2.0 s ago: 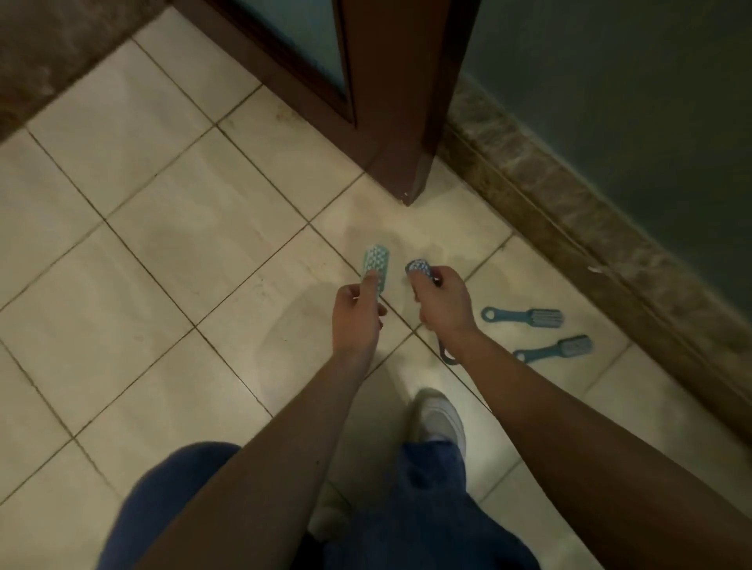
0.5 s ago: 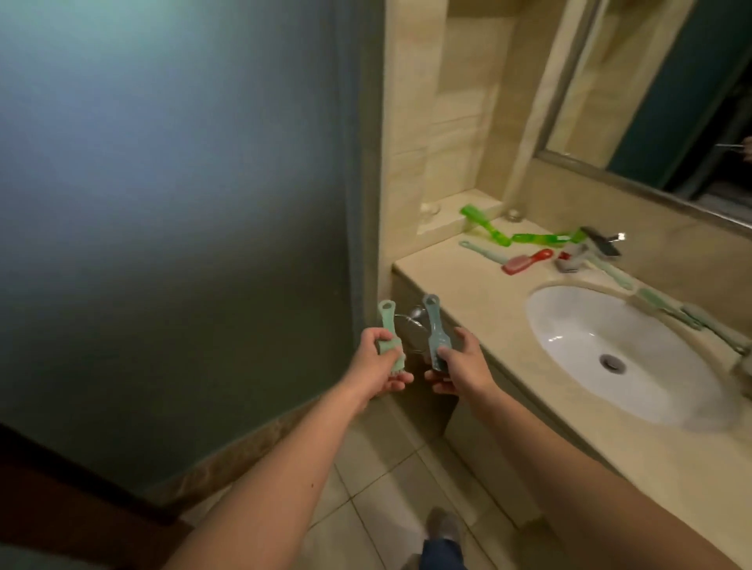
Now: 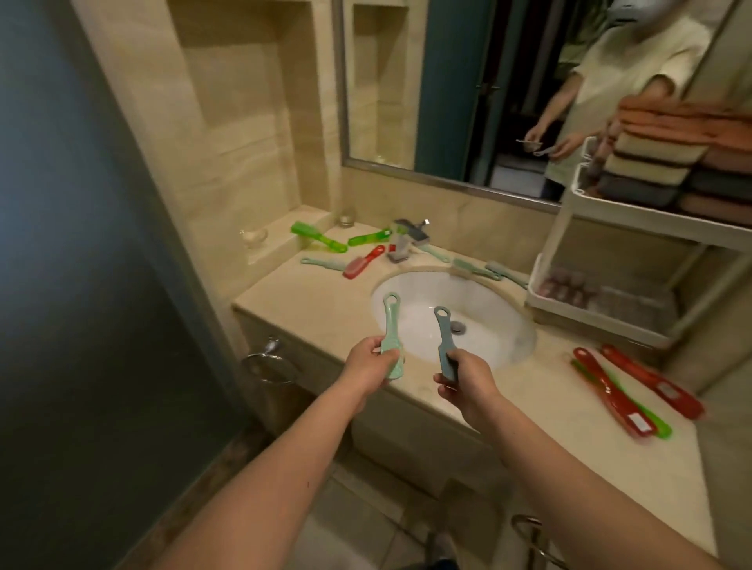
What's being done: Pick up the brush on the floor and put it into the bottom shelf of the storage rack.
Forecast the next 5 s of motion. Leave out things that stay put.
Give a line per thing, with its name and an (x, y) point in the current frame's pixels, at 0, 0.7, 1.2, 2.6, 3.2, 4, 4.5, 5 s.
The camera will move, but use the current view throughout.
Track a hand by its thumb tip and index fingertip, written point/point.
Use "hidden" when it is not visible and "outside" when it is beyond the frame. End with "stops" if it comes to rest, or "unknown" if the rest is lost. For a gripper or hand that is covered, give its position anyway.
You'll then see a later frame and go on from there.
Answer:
mint green small brush: (392, 336) (545, 298) (564, 284) (541, 280) (542, 281) (542, 281) hidden hidden
dark blue small brush: (447, 344) (596, 288) (602, 265) (583, 258) (577, 263) (550, 275) hidden hidden
left hand: (394, 349)/(394, 339) (539, 298)/(537, 289) (568, 281)/(582, 280) (568, 290)/(561, 278) (553, 295)/(556, 282) (385, 339)/(390, 329) (237, 452)/(244, 437) (141, 566)/(147, 553)
right hand: (450, 357)/(441, 359) (587, 311)/(581, 307) (592, 289)/(591, 287) (562, 289)/(564, 287) (567, 288)/(565, 282) (410, 341)/(405, 336) (269, 434)/(264, 430) (194, 515)/(189, 509)

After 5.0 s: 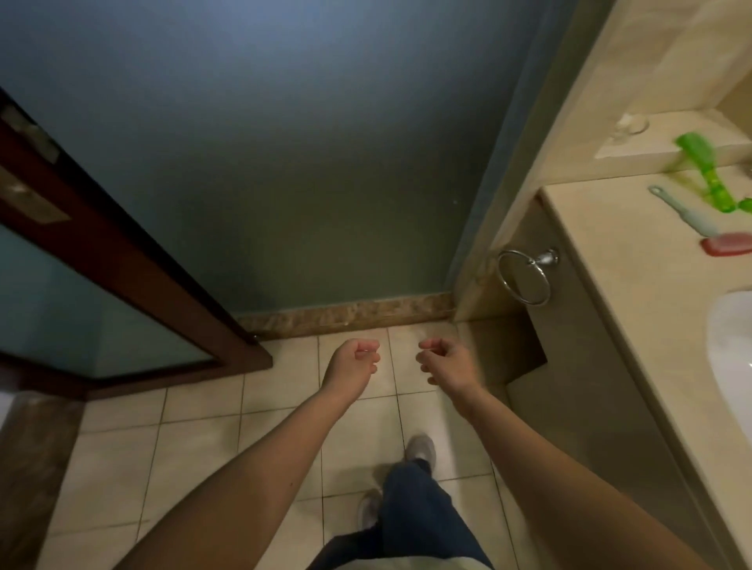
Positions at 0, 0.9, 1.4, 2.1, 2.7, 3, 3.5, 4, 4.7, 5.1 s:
blue small brush: (353, 351) (353, 351) (353, 351) (354, 356) (365, 353) (374, 330) (387, 298) (463, 273) outside outside
blue small brush: (370, 349) (370, 349) (370, 349) (374, 353) (388, 366) (395, 346) (409, 315) (479, 297) outside outside
left hand: (373, 353)/(378, 347) (353, 346)/(359, 341) (354, 361)/(355, 354) (357, 356)/(352, 352) (370, 349)/(368, 353) (380, 324)/(379, 330) (405, 280)/(403, 286) (485, 263)/(485, 260) outside outside
right hand: (421, 355)/(419, 347) (379, 342)/(383, 338) (368, 346)/(375, 347) (369, 352)/(375, 350) (383, 354)/(384, 358) (398, 328)/(392, 336) (426, 291)/(415, 302) (513, 278)/(496, 295) outside outside

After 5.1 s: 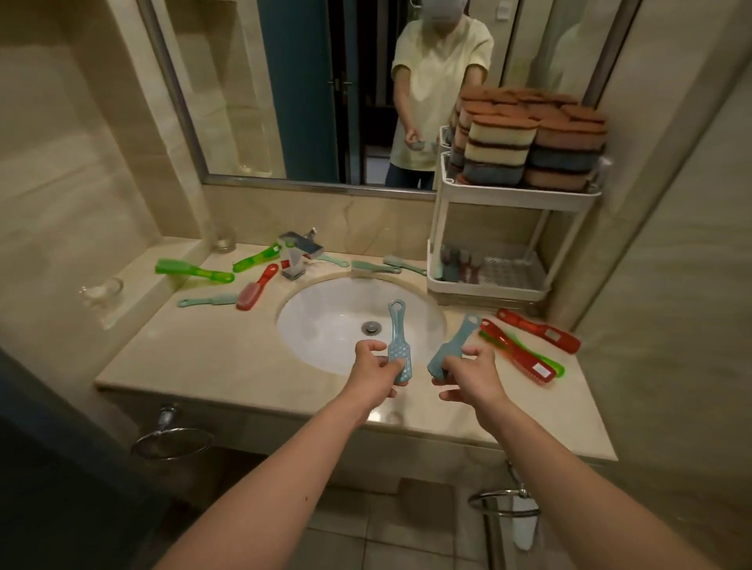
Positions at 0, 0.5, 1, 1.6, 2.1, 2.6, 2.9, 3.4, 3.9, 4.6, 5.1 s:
blue small brush: (398, 342) (451, 296) (466, 266) (468, 265) (463, 270) stops
blue small brush: (454, 347) (483, 301) (491, 267) (482, 264) (475, 269) stops
red scrub brush: (517, 351) (517, 351) (517, 351) (517, 351) (517, 351) (517, 351) (517, 351) (514, 354) (508, 317) (499, 284) (490, 276)
red scrub brush: (538, 330) (538, 330) (538, 330) (538, 330) (538, 330) (538, 330) (538, 330) (538, 330) (538, 330) (528, 320) (523, 297)
left hand: (398, 358)/(386, 347) (445, 305)/(447, 298) (466, 274)/(472, 269) (468, 270)/(475, 267) (468, 272)/(466, 268) (487, 276)/(497, 272) (503, 321)/(514, 316) (498, 339)/(507, 332) (484, 310)/(482, 320) (487, 287)/(493, 290) (488, 275)/(480, 269)
right hand: (444, 362)/(459, 348) (478, 316)/(482, 304) (490, 281)/(493, 272) (483, 270)/(482, 268) (481, 273)/(474, 274) (512, 278)/(509, 271) (528, 322)/(521, 313) (525, 354)/(525, 345) (545, 310)/(533, 310) (529, 307)/(524, 306) (522, 298)/(526, 282)

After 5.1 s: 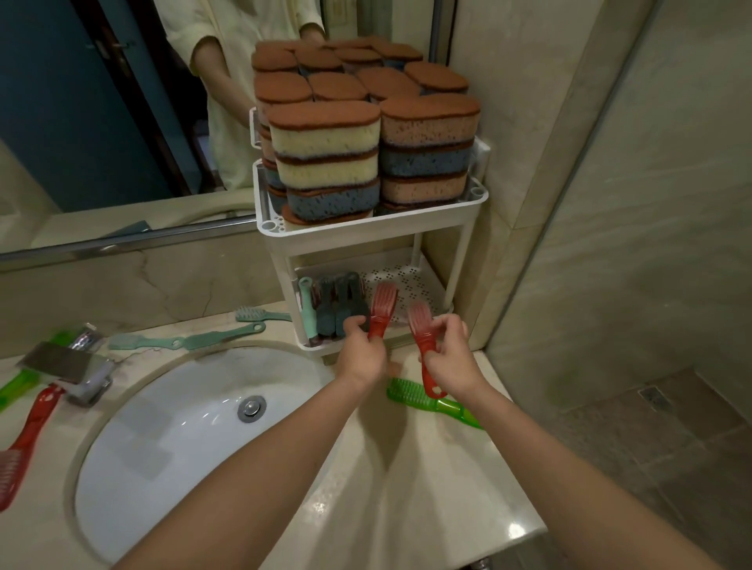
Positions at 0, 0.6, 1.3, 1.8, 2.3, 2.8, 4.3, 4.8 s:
red scrub brush: (380, 322) (376, 297) stops
red scrub brush: (428, 348) (413, 301) (398, 291) stops
red scrub brush: (26, 444) (26, 444) (26, 444) (26, 444) (26, 444) (26, 444) (23, 444) outside
left hand: (376, 329)/(364, 318) (379, 297)/(373, 293) (381, 300)/(385, 301) (376, 306)/(380, 299) (334, 348)/(339, 333) (223, 394)/(235, 376) (18, 478)/outside outside
right hand: (428, 351)/(426, 329) (412, 295)/(411, 293) (404, 287)/(392, 290) (398, 288)/(389, 289) (361, 326)/(353, 317) (266, 372)/(250, 369) (41, 431)/(24, 430) outside

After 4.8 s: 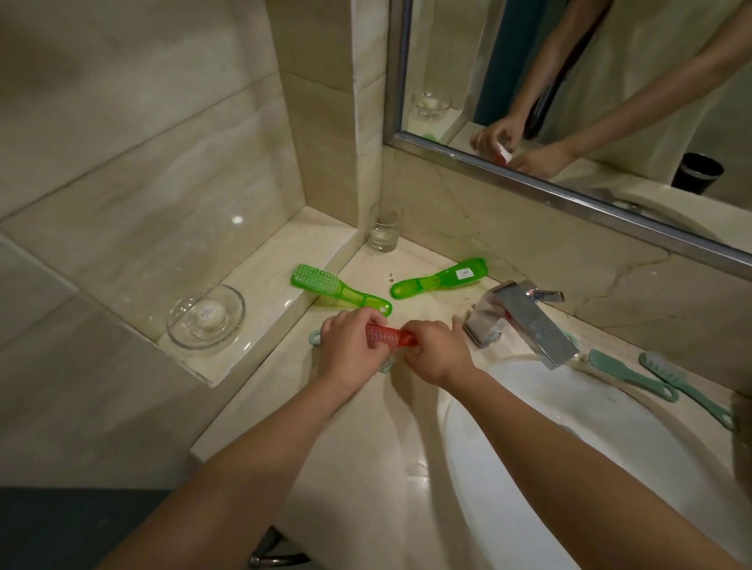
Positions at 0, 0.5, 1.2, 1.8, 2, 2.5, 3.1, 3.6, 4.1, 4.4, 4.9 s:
red scrub brush: (392, 337) (373, 281) (413, 293) (610, 435) (706, 497) outside outside outside outside stops
bright green scrub brush: (341, 290) (335, 292) (375, 321) (523, 409) (591, 452) outside outside outside outside outside outside
left hand: (382, 342)/(386, 321) (330, 282)/(314, 289) (363, 276)/(368, 279) (552, 372)/(553, 377) (647, 421)/(642, 420) outside outside outside outside outside outside
right hand: (409, 347)/(400, 339) (363, 286)/(367, 285) (405, 297)/(403, 296) (599, 441)/(596, 438) (699, 506)/(697, 506) outside outside outside outside outside outside

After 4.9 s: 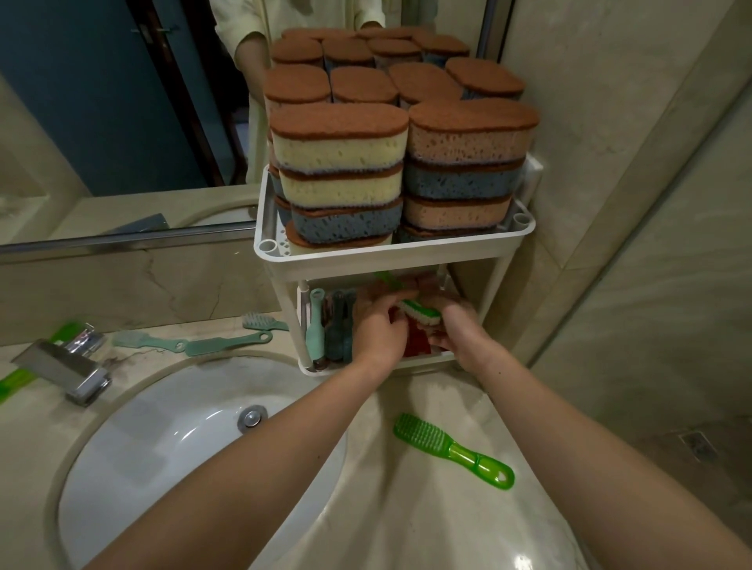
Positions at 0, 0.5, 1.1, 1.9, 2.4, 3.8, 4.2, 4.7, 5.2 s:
bright green scrub brush: (411, 306) (396, 316) stops
bright green scrub brush: (454, 450) (454, 450) (454, 450) (381, 458) (156, 474) outside outside outside (114, 472)
bright green scrub brush: (33, 365) (33, 365) (33, 365) (33, 365) (33, 365) (36, 367) outside (8, 386) (193, 399)
left hand: (399, 312)/(410, 293) (388, 336)/(404, 322) (382, 353)/(395, 332) (333, 410)/(320, 400) (116, 417)/(129, 415) outside outside outside (108, 395)/(122, 399)
right hand: (420, 298)/(418, 297) (401, 329)/(396, 330) (420, 345)/(413, 338) (339, 432)/(343, 420) (131, 440)/(123, 430) (23, 380)/(23, 365) outside outside (158, 383)/(167, 380)

